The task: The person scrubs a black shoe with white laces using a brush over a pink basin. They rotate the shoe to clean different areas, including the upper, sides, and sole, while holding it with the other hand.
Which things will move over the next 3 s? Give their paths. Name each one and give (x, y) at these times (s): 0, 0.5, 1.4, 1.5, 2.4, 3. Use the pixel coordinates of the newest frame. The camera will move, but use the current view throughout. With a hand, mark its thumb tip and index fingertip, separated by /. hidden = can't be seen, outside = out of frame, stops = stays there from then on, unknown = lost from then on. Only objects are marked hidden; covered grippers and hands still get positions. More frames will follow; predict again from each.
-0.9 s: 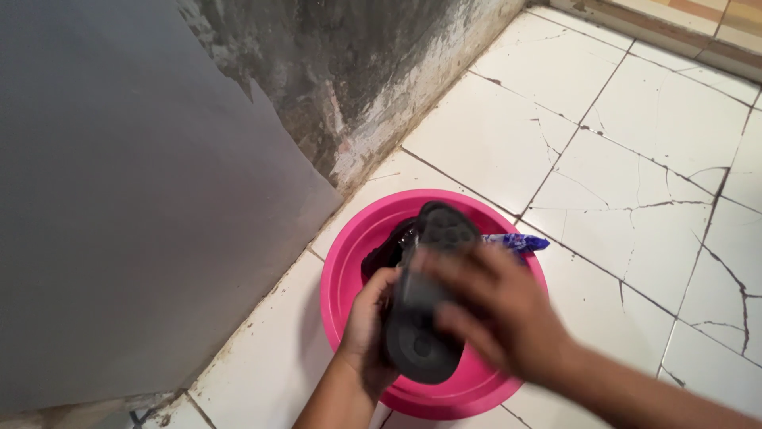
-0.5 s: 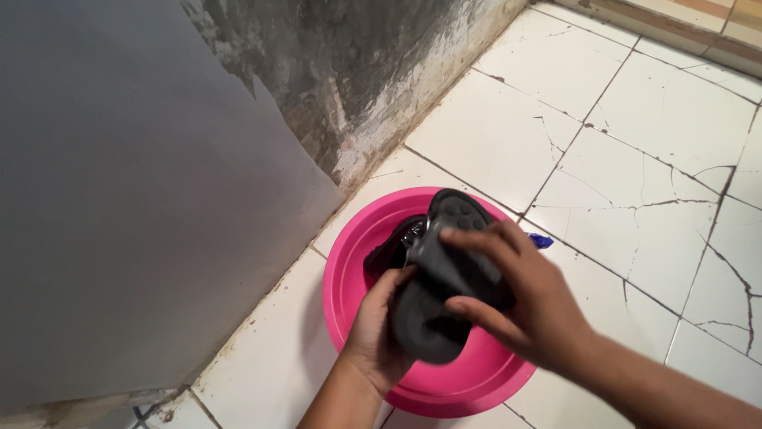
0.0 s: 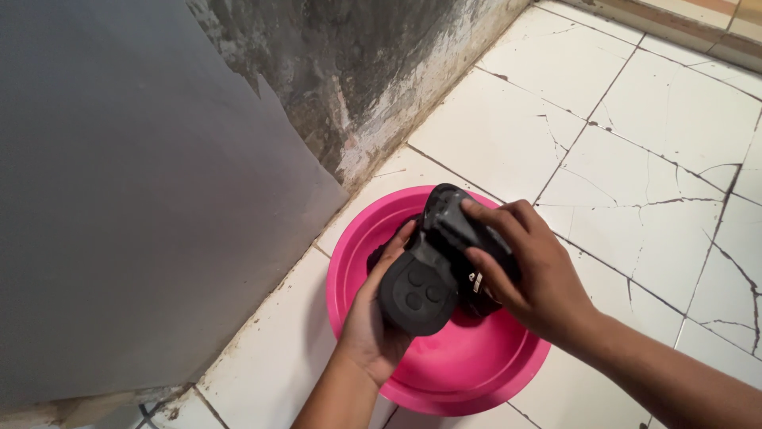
dark gray scrub brush: (472, 236) (452, 251) (458, 269) (430, 312) (429, 302) (477, 239)
left hand: (395, 254)/(411, 227) (384, 257)/(406, 229) (397, 260)/(421, 235) stops
right hand: (466, 260)/(463, 207) (452, 274)/(445, 216) (452, 294)/(445, 241) (427, 334)/(417, 276) (436, 334)/(424, 280) (472, 259)/(474, 216)

